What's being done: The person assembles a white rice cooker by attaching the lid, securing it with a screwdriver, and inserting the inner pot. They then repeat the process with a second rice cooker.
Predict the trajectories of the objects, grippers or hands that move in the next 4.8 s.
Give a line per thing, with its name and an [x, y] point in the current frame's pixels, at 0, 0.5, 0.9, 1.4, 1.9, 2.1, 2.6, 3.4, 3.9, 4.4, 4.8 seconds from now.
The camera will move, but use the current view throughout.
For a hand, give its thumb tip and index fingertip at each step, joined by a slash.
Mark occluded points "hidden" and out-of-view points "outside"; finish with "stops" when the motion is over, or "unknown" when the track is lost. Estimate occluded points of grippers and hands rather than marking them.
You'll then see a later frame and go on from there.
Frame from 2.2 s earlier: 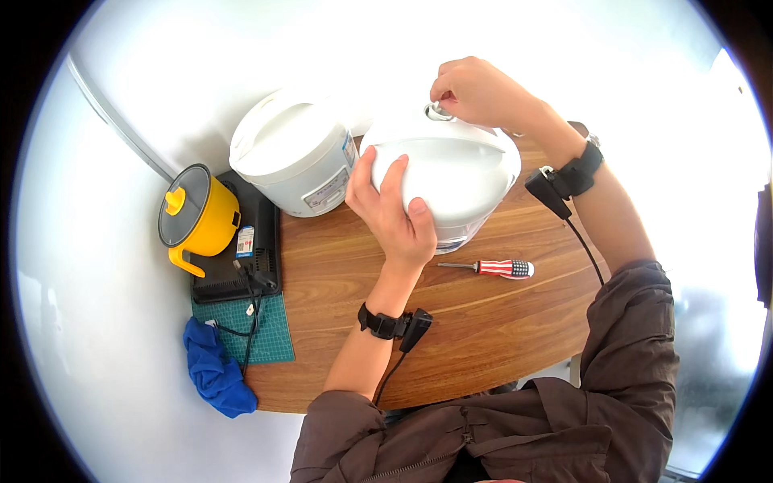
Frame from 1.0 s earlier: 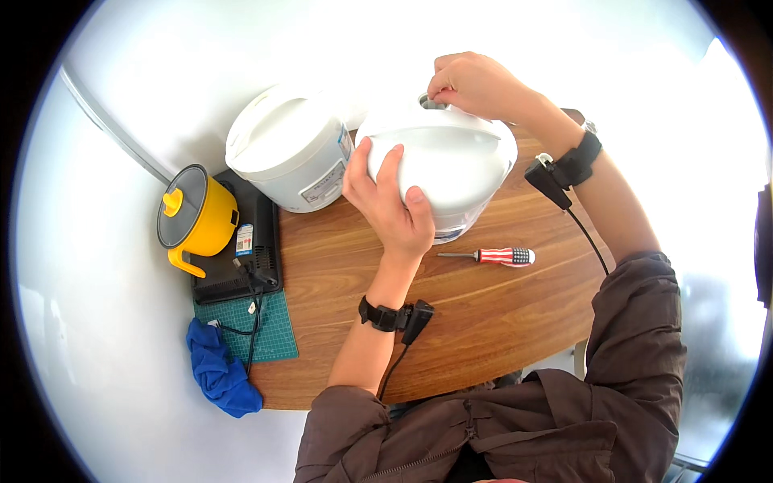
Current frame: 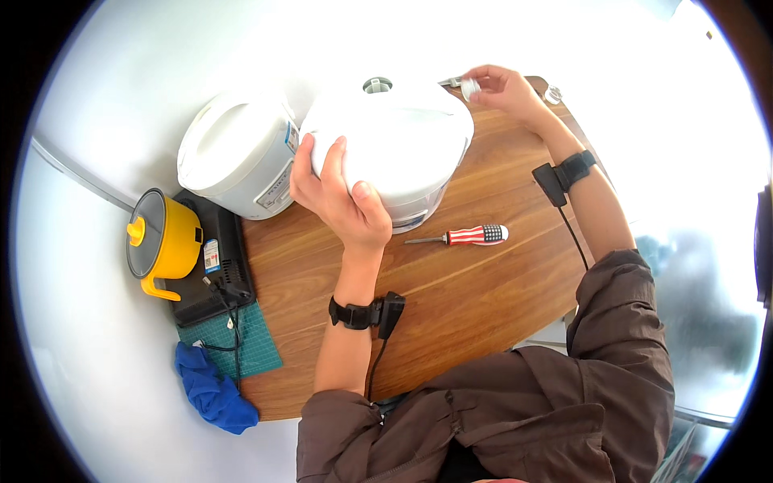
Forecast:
white rice cooker with pink flowers: [389, 149] [388, 149] [384, 152] [385, 150] [390, 154] [390, 157] [392, 159] [437, 141] stops
small white steam vent cap: [470, 88] [392, 62] [379, 74] [381, 78] [379, 77] [382, 74] hidden hidden hidden hidden hidden
left hand: [363, 180]/[344, 140] [370, 178]/[347, 140] [368, 179]/[346, 138] [367, 178]/[346, 138] [368, 175]/[345, 137] [351, 177]/[321, 138] [319, 176]/[312, 143] [355, 160]/[355, 150] [450, 188]/[377, 146] stops
right hand: [474, 98]/[466, 79] [396, 68]/[394, 54] [392, 80]/[386, 67] [399, 84]/[390, 78] [392, 80]/[389, 78] [408, 66]/[396, 54] [345, 103]/[369, 94] [401, 85]/[431, 77] [399, 66]/[438, 74] [394, 68]/[431, 73] [391, 67]/[429, 73]

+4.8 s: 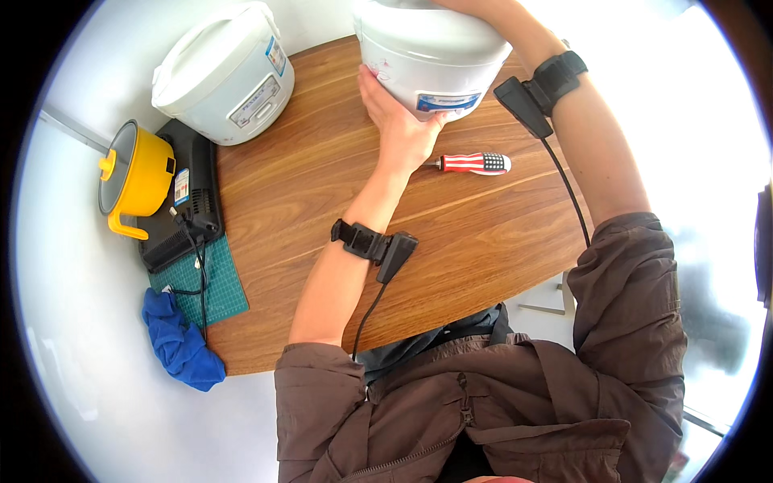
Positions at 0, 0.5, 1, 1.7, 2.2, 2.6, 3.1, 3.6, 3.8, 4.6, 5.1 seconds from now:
white rice cooker with pink flowers: [431, 56] [428, 57] [447, 45] [483, 44] [512, 40] [518, 40] [520, 34] [518, 28] [514, 25] [522, 23] [522, 23]
left hand: [445, 114]/[362, 68] [449, 115]/[361, 70] [447, 111]/[365, 75] [454, 115]/[380, 74] [448, 114]/[386, 78] [448, 114]/[389, 79] [450, 116]/[394, 81] [448, 118]/[394, 82] [447, 118]/[392, 82] [421, 100]/[392, 81] [372, 90]/[373, 83]
right hand: outside outside outside outside outside outside outside outside outside [505, 71]/[502, 70] [469, 184]/[461, 153]

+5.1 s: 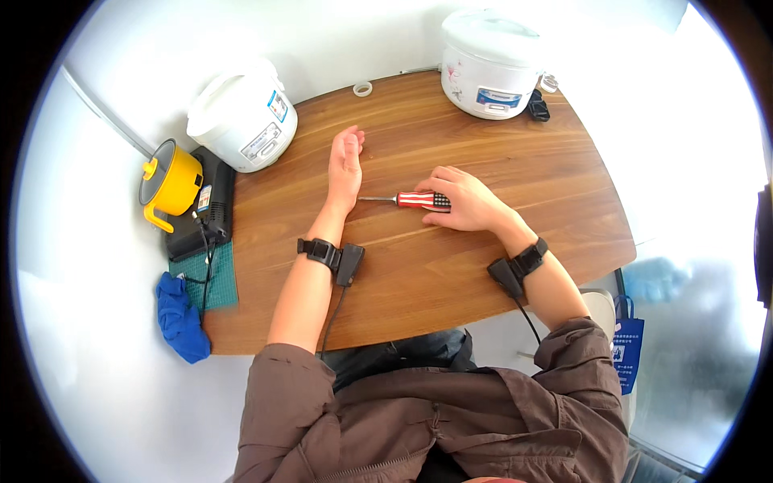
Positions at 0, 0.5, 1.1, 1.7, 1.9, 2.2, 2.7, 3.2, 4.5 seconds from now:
screwdriver with American flag handle: [413, 199] [417, 173] [416, 164] [419, 160] [435, 146] [451, 136] [452, 138] [445, 137] [450, 152]
plain white rice cooker with blue sticker: [244, 118] [244, 118] [247, 120] [265, 127] [308, 135] [339, 154] stops
left hand: [349, 135]/[358, 129] [359, 138]/[349, 131] [228, 84]/[213, 78] [253, 84]/[247, 74] [294, 94]/[286, 79] [318, 113]/[311, 93] [295, 100]/[303, 96] [239, 154]/[241, 150] [351, 105]/[356, 99]
right hand: [430, 218]/[423, 190] [429, 185]/[427, 172] [429, 174]/[429, 171] [433, 166]/[430, 167] [446, 153]/[441, 156] [460, 143]/[452, 147] [461, 143]/[452, 147] [451, 143]/[443, 149] [455, 163]/[460, 158]

